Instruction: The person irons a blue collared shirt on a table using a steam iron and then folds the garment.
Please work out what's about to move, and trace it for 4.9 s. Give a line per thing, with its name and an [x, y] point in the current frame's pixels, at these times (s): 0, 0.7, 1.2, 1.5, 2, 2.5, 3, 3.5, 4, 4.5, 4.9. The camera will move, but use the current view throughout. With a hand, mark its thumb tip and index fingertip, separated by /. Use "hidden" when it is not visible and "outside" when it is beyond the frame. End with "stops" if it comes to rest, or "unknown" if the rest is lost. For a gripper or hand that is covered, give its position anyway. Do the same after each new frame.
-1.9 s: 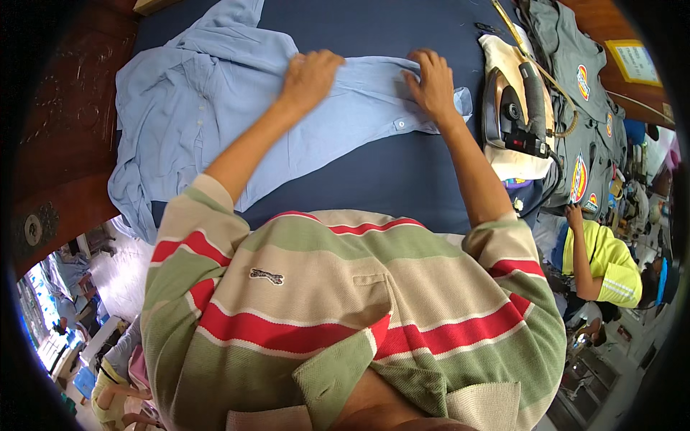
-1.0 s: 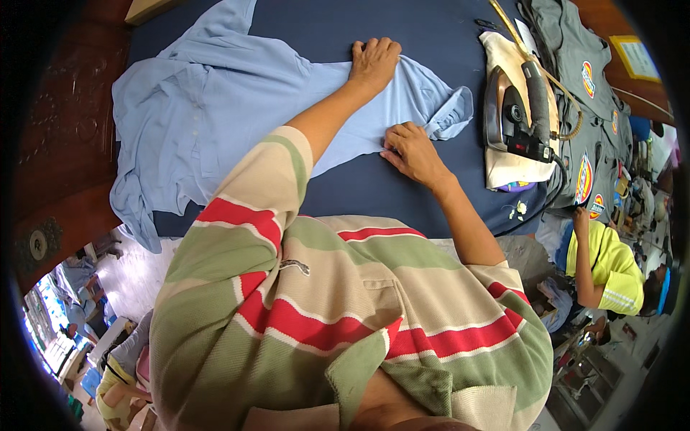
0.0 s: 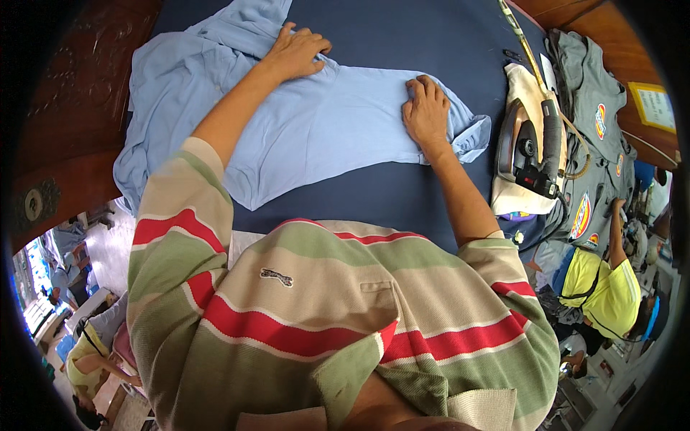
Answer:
light blue shirt: [253, 119] [250, 112] [250, 112] [253, 117] [263, 129] [250, 114] [253, 113] [257, 107] [257, 109] [262, 106] [257, 101]
steam iron: [530, 149] [530, 149] [530, 149] [530, 149] [530, 149] [530, 149] [530, 149] [530, 149] [533, 151] [438, 105] [345, 72]
left hand: [319, 63]/[322, 48] [297, 56]/[297, 48] [301, 55]/[303, 41] [288, 74]/[287, 66] [284, 98]/[280, 96] [306, 66]/[290, 67] [305, 51]/[296, 48] [296, 49]/[301, 47] [305, 64]/[304, 51] [308, 60]/[306, 46] [297, 60]/[299, 42]
right hand: [409, 101]/[411, 82] [411, 101]/[412, 77] [405, 97]/[401, 74] [340, 81]/[335, 65] [340, 85]/[331, 69] [339, 86]/[331, 70] [338, 84]/[332, 66] [339, 85]/[330, 65] [543, 126]/[568, 115] [445, 71]/[468, 64] [330, 45]/[364, 43]

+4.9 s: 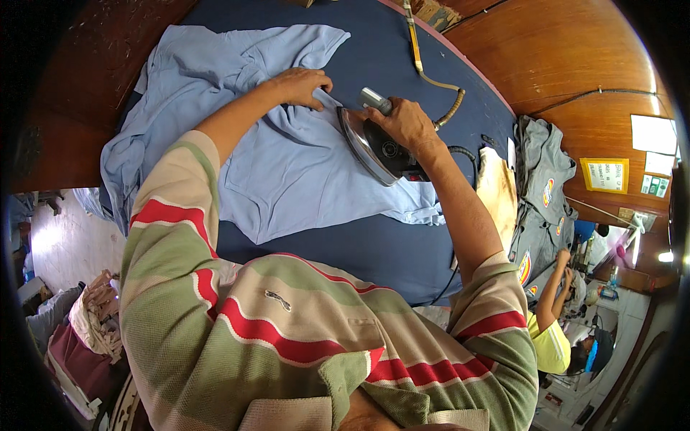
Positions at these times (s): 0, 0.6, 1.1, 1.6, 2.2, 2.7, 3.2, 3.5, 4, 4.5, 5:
light blue shirt: [270, 135] [265, 130] [272, 141] [259, 153] [253, 160] [254, 170] [249, 163] [248, 167] [251, 170] [262, 159] [273, 156]
steam iron: [383, 142] [400, 144] [398, 170] [393, 182] [378, 200] [352, 223] [346, 227] [319, 235] [384, 192] [390, 212] [412, 169]
left hand: [320, 109]/[326, 92] [327, 100]/[333, 77] [332, 98]/[331, 94] [310, 236]/[316, 216] [257, 205]/[251, 199] [255, 233]/[245, 221] [236, 227]/[235, 213] [241, 226]/[233, 211] [236, 224]/[230, 211] [234, 226]/[228, 211] [341, 215]/[347, 188]
right hand: [368, 110]/[388, 114] [388, 112]/[403, 111] [386, 168]/[401, 149] [384, 178]/[392, 157] [368, 189]/[374, 161] [353, 220]/[348, 198] [346, 222]/[340, 202] [307, 234]/[304, 208] [379, 166]/[378, 143] [388, 212]/[387, 193] [399, 130]/[412, 120]

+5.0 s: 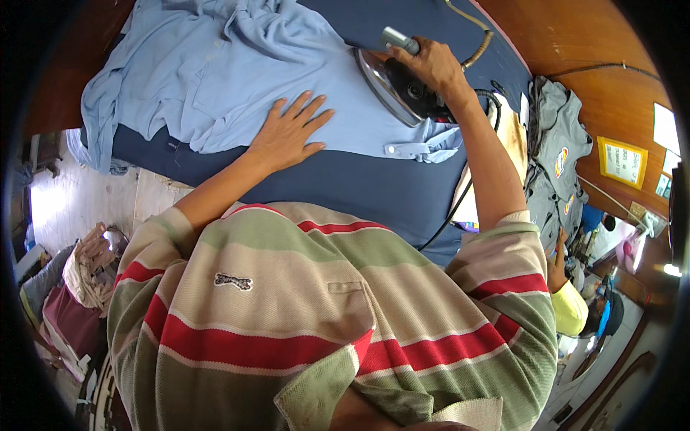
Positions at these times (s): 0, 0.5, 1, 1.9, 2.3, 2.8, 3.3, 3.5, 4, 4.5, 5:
light blue shirt: [243, 75] [243, 75] [243, 75] [243, 75] [243, 75] [230, 71] [237, 72] [220, 75] [214, 63] [229, 78] [236, 69]
steam iron: [401, 84] [382, 124] [408, 83] [402, 100] [467, 87] [505, 161] [508, 166] stops
left hand: [322, 141]/[330, 111] [314, 150]/[318, 108] [311, 148]/[317, 106] [361, 188]/[382, 165] [271, 162]/[276, 147] [265, 121]/[269, 131] [221, 136]/[231, 142] [157, 151]/[166, 151] [306, 104]/[311, 89] [359, 165]/[381, 141] [161, 127]/[145, 129]
right hand: [391, 49]/[410, 44] [372, 117]/[391, 99] [397, 60]/[409, 53] [388, 74]/[405, 65] [480, 47]/[487, 49] [522, 142]/[527, 137] [423, 93]/[429, 90] [390, 102]/[394, 100] [386, 116]/[388, 112] [461, 185]/[457, 182] [351, 14]/[362, 8]

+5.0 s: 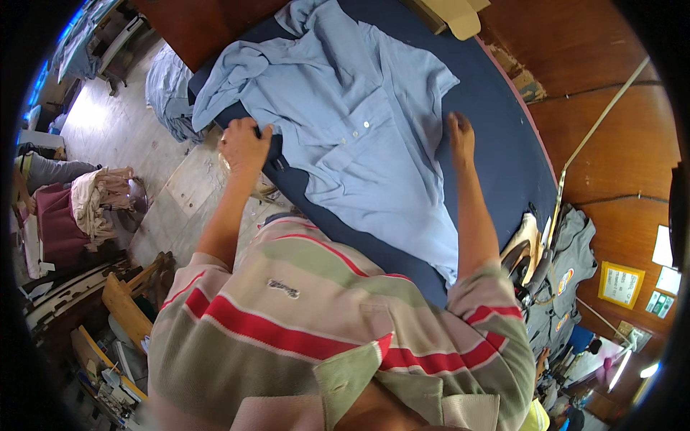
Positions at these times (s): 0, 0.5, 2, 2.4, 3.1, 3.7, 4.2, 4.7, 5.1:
light blue shirt: [350, 119] [364, 112] [458, 190] [560, 334] [349, 205] [357, 182] [366, 181] [373, 184] [377, 183]
left hand: [266, 128]/[250, 121] outside unknown
right hand: [448, 115]/[455, 112] [542, 199]/[537, 185] [637, 303]/[647, 273] [564, 369]/[581, 335] [380, 333]/[381, 330] [456, 233]/[469, 225] [498, 215]/[507, 220] [503, 202]/[505, 200] [504, 198]/[505, 203]

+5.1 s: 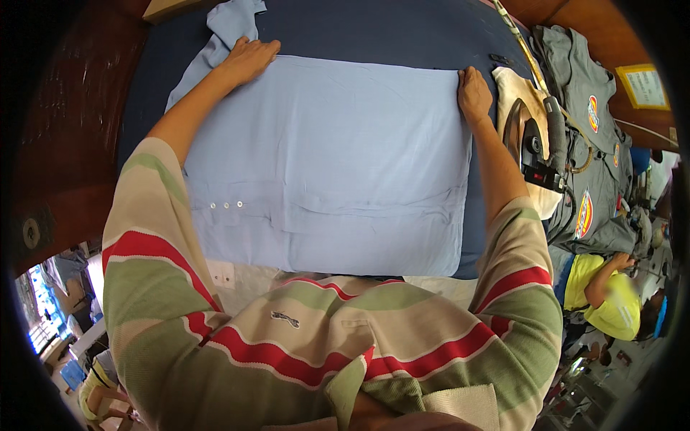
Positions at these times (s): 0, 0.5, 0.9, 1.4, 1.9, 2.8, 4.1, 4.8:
light blue shirt: [318, 162] [318, 154] [311, 155] [242, 151] [242, 151] [281, 147] [270, 151] [230, 159]
steam iron: [535, 144] [535, 144] [535, 144] [536, 145] [446, 130] [322, 68] [265, 78] [163, 117]
left hand: [271, 56]/[270, 55] [226, 94]/[225, 78] [196, 88]/[188, 82] outside/[447, 378] [325, 90]/[324, 65] [266, 59]/[260, 54] [189, 86]/[184, 86] [157, 143]/[159, 151]
right hand: [460, 71]/[466, 75] [437, 122]/[453, 97] [474, 123]/[491, 105] [546, 119]/[554, 127] [456, 119]/[462, 93] [300, 44]/[327, 37] [246, 66]/[271, 48] [136, 110]/[159, 88]

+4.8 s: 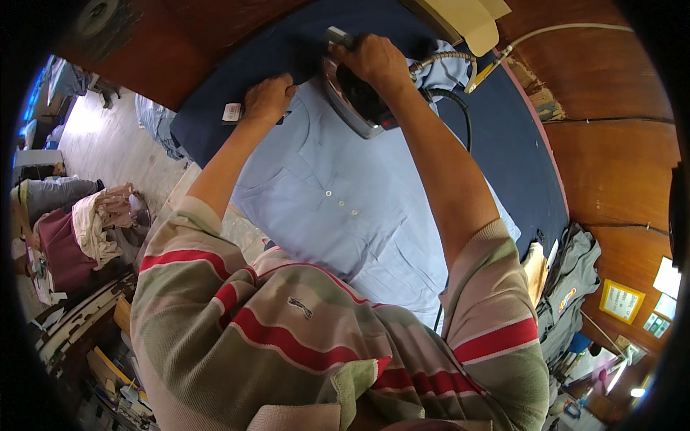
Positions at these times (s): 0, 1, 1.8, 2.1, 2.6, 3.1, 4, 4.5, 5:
light blue shirt: [383, 189] [376, 198] [378, 202] [378, 206] stops
steam iron: [361, 95] [341, 107] [315, 129] [338, 128] [354, 124] [369, 148] [372, 175] [430, 240] [451, 273]
garment hang tag: [237, 112] [219, 117] stops
left hand: [297, 85]/[288, 91] [228, 141]/[233, 124] [228, 165]/[222, 166] [230, 164]/[219, 154] [305, 157]/[297, 152] [304, 152]/[297, 150] [279, 171]/[273, 164] [310, 153]/[317, 128] [305, 151]/[311, 125]
right hand: [331, 48]/[358, 53] [317, 75]/[344, 66] [284, 110]/[307, 91] [311, 108]/[335, 90] [332, 91]/[358, 82] [354, 124]/[374, 106] [349, 172]/[356, 143] [423, 244]/[431, 218] [450, 275]/[461, 257]

